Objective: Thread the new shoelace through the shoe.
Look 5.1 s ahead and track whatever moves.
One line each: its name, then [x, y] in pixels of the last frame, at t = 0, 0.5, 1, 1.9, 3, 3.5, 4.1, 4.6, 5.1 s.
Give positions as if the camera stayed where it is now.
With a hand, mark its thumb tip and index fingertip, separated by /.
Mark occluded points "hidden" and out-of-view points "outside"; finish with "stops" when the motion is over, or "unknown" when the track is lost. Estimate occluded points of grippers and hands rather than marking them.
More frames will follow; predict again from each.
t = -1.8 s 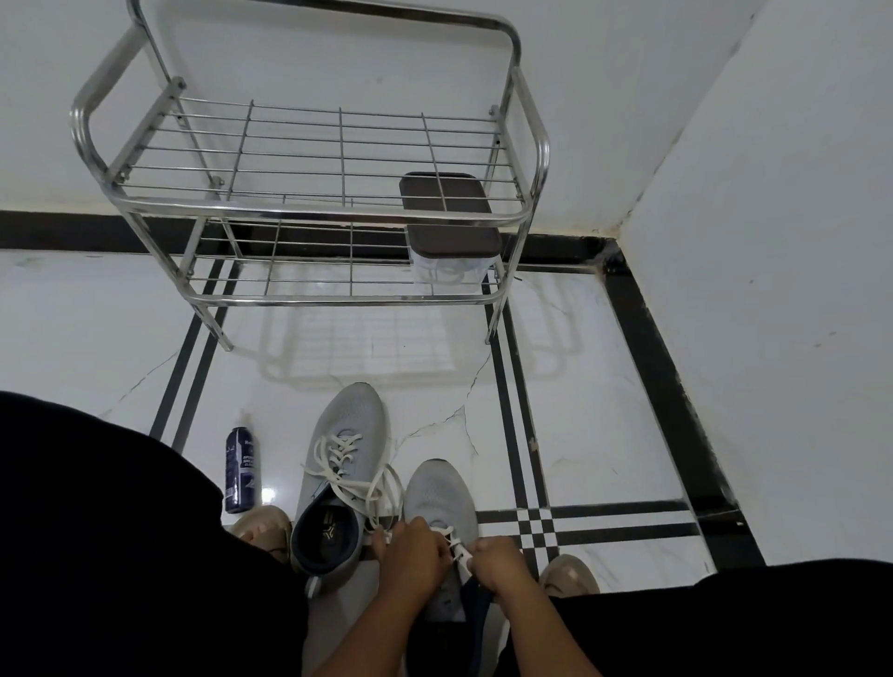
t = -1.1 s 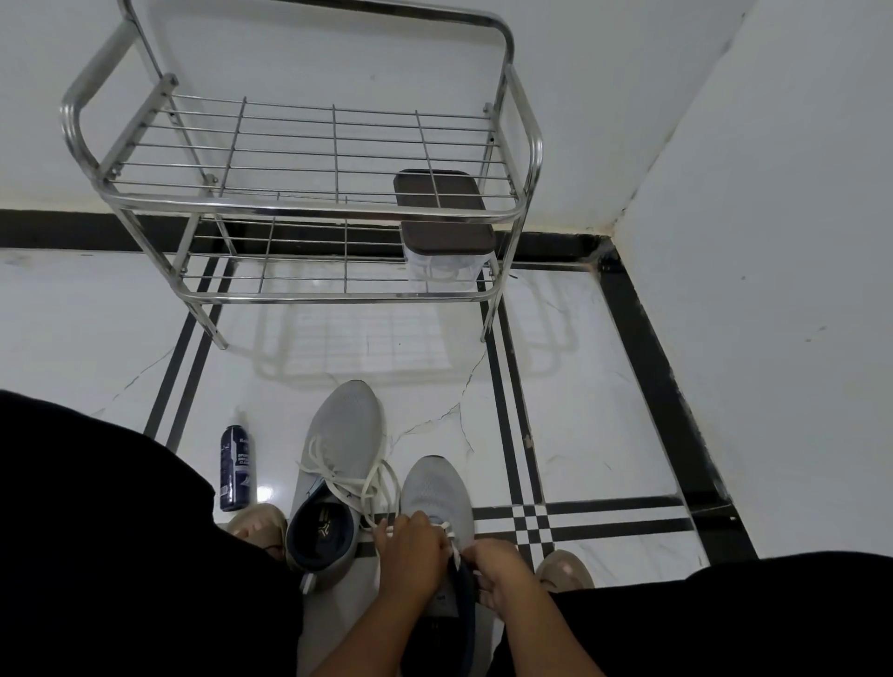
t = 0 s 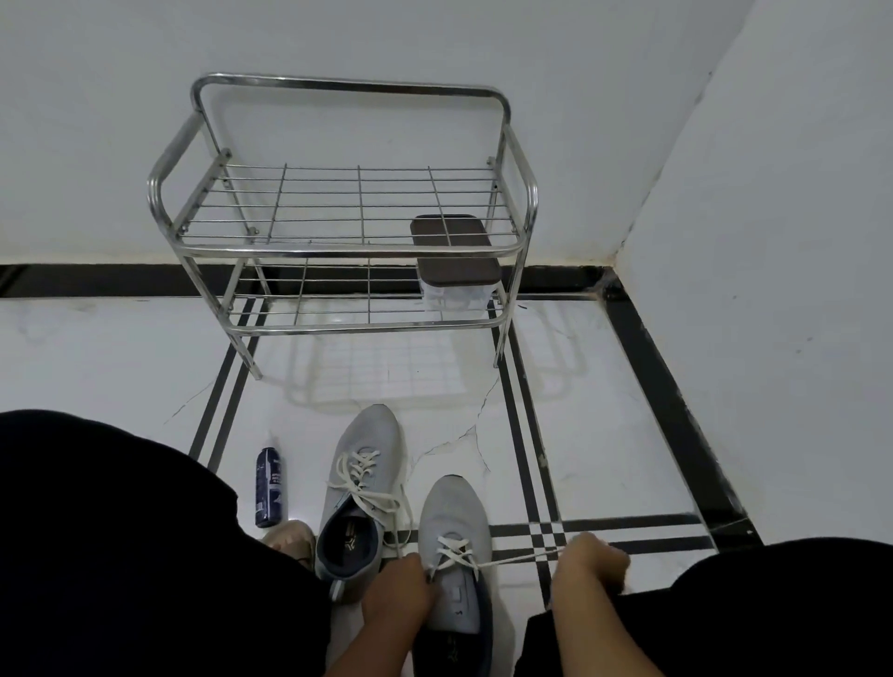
grey sneaker: [455, 582] [454, 582] [456, 576] [456, 578] [461, 577] stops
white shoelace: [458, 556] [455, 553] [456, 545] [458, 545] [460, 533] [468, 546] [462, 540] stops
left hand: [439, 573]/[421, 568] [431, 562]/[428, 565] [417, 551]/[412, 546] [432, 561]/[426, 560] [432, 558]/[433, 571] [436, 552]/[436, 561] [413, 479]/[415, 498] [390, 512]/[402, 524] [423, 541]/[418, 535]
right hand: [576, 549]/[584, 553] [469, 553]/[476, 576] [494, 553]/[492, 561] [522, 486]/[521, 472] [459, 552]/[451, 556] [478, 617]/[497, 598] [480, 566]/[493, 565] [498, 552]/[496, 553] [494, 556]/[496, 556]

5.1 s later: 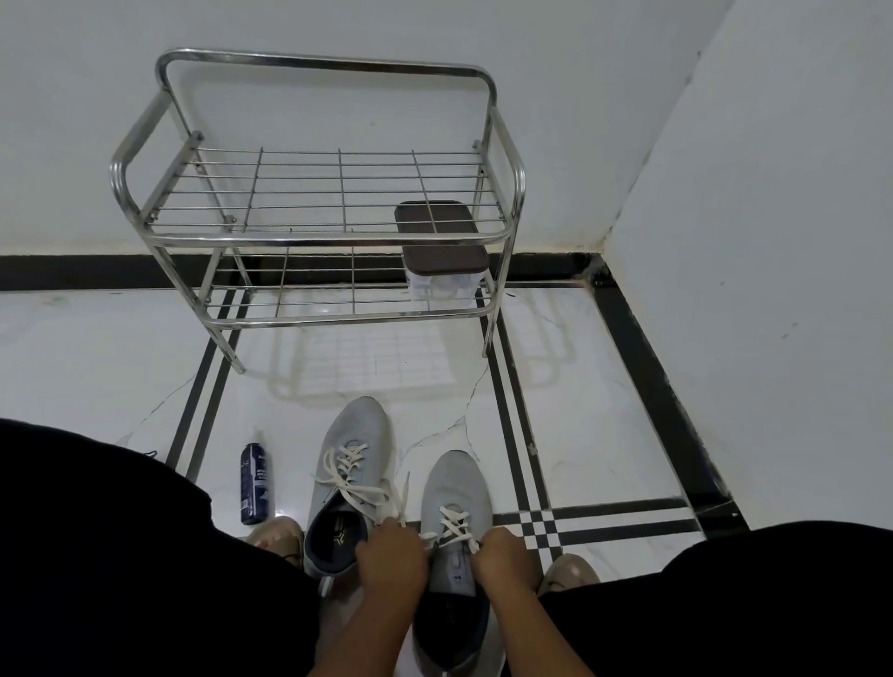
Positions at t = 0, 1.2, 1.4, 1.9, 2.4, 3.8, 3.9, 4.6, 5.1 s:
grey sneaker: [453, 561] [446, 524] [446, 524] [446, 524] [446, 524] [451, 513] [451, 513] [448, 513] [440, 521]
white shoelace: [452, 529] [425, 490] [438, 479] [451, 481] [449, 473] [452, 489] [451, 489] [447, 491] [441, 494]
left hand: [413, 534]/[408, 528] [402, 410]/[431, 439] [398, 416]/[395, 445] [452, 458]/[469, 458] [442, 452]/[438, 466] [446, 495]/[447, 499] [447, 497]/[448, 503] [418, 503]/[414, 495] [407, 521]/[406, 517]
right hand: [484, 547]/[486, 546] [422, 476]/[416, 489] [484, 473]/[483, 481] [483, 478]/[481, 474] [505, 448]/[497, 450] [484, 520]/[466, 508] [482, 521]/[462, 509] [476, 513]/[472, 518] [630, 420]/[627, 420]

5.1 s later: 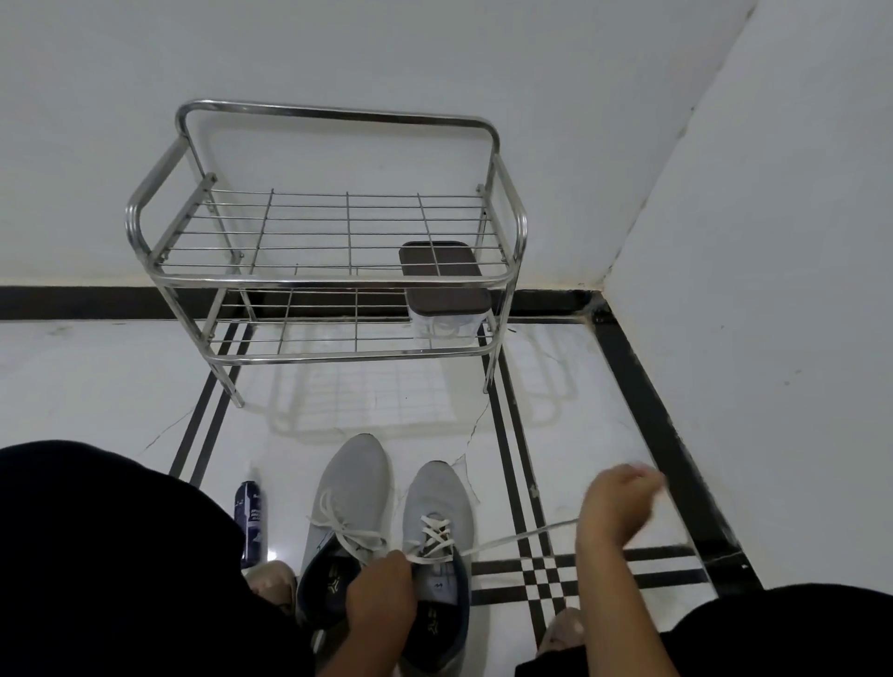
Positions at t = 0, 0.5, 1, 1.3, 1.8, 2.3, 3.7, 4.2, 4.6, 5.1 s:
left hand: [404, 569]/[403, 564] [398, 572]/[396, 567] [410, 550]/[405, 556] [411, 549]/[404, 552] [408, 543]/[394, 542] [407, 573]/[410, 573] [411, 583]/[411, 594] [370, 546]/[381, 550] [406, 535]/[400, 553] [392, 569]/[388, 570]
right hand: [633, 468]/[631, 467] [513, 562]/[517, 559] [473, 562]/[462, 571] [470, 561]/[464, 564] [480, 539]/[489, 529] [448, 559]/[429, 565] [469, 620]/[479, 603] [478, 584]/[470, 577] [491, 580]/[483, 579] [492, 579]/[486, 576]

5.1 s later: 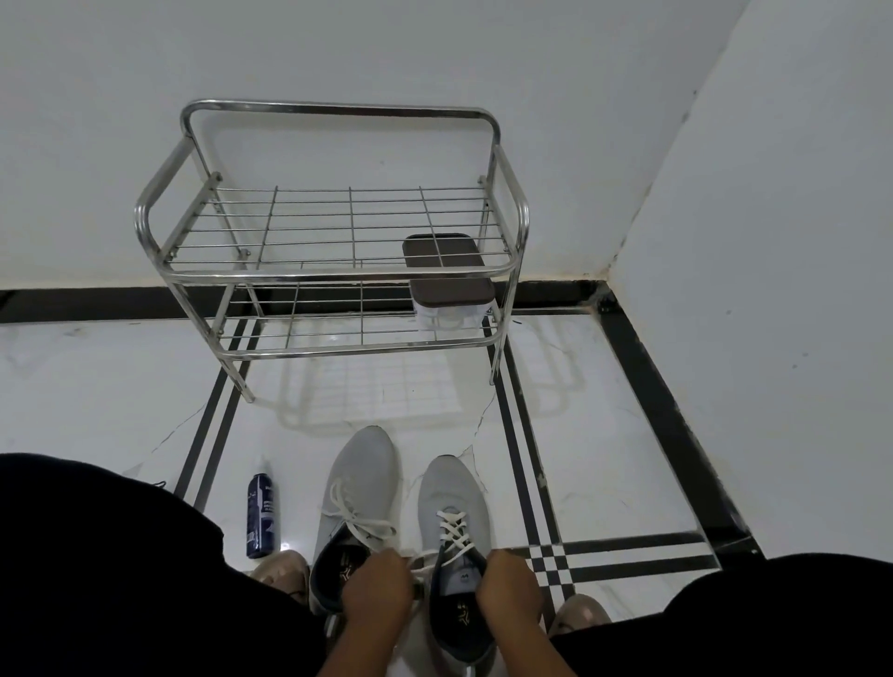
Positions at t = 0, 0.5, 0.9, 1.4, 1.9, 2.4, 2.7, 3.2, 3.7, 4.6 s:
left hand: [402, 556]/[398, 558] [422, 558]/[421, 559] [432, 553]/[434, 525] [417, 444]/[456, 486] [389, 460]/[398, 476] [461, 509]/[469, 517] [464, 509]/[460, 521] [455, 549]/[449, 559] [462, 553]/[459, 561] [464, 554]/[462, 564]
right hand: [501, 565]/[494, 563] [499, 566]/[491, 564] [495, 567]/[487, 565] [458, 517]/[447, 519] [513, 515]/[514, 524] [467, 515]/[471, 517] [490, 508]/[481, 493] [492, 573]/[469, 567] stops

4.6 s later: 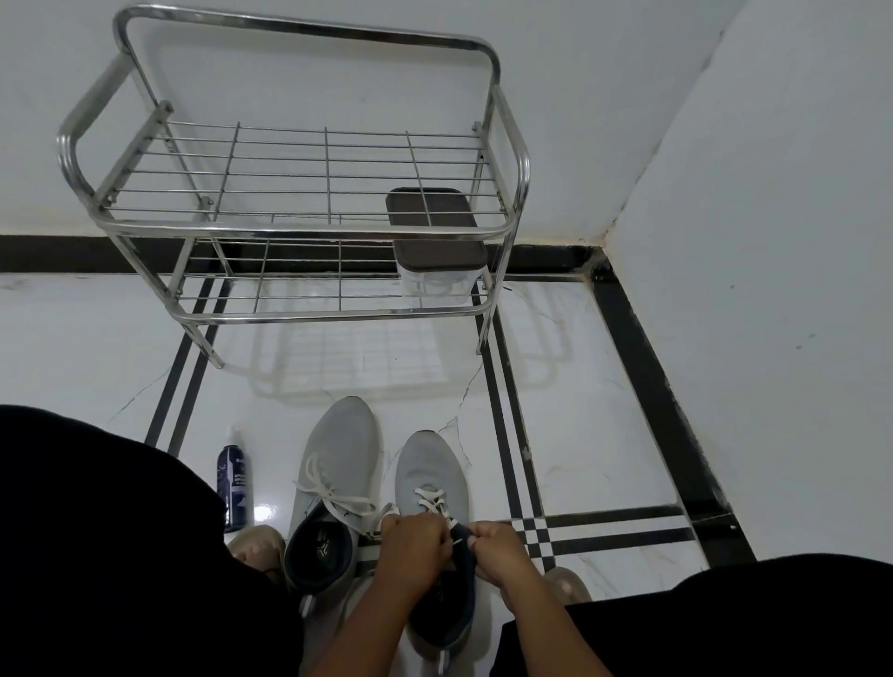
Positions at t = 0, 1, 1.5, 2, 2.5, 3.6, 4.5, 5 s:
left hand: [446, 532]/[444, 542] [442, 526]/[445, 535] [427, 531]/[414, 519] [419, 554]/[405, 532] [417, 583]/[419, 561] [436, 530]/[437, 526] [393, 544]/[385, 540] [407, 546]/[395, 544]
right hand: [471, 549]/[450, 543] [468, 551]/[451, 546] [455, 548]/[453, 547] [439, 539]/[445, 545] [442, 537]/[444, 543] [453, 542]/[441, 539] [484, 543]/[472, 541] [457, 528]/[452, 542]

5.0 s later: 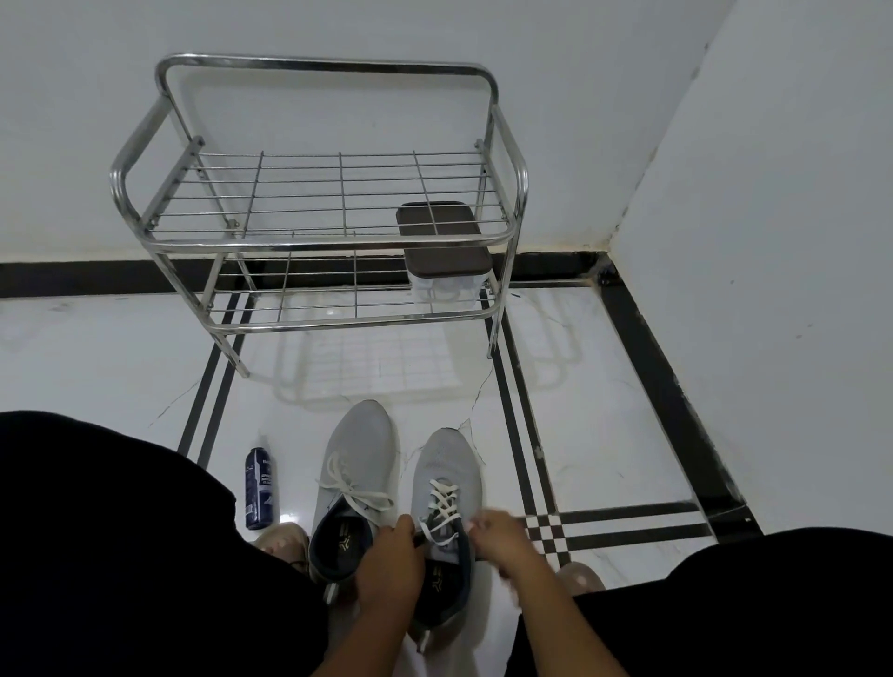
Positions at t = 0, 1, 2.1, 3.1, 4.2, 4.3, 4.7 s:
grey sneaker: [444, 535] [447, 534] [448, 572] [445, 539] stops
white shoelace: [444, 511] [448, 509] [453, 529] [447, 510] stops
left hand: [423, 537]/[412, 536] [422, 524]/[414, 530] [458, 415]/[445, 410] [427, 535]/[409, 549] [415, 522]/[413, 528] [419, 527]/[421, 532] [422, 524]/[419, 525]
right hand: [471, 520]/[467, 534] [483, 538]/[473, 544] [496, 372]/[482, 364] [456, 570]/[474, 562] [470, 545]/[471, 546] stops

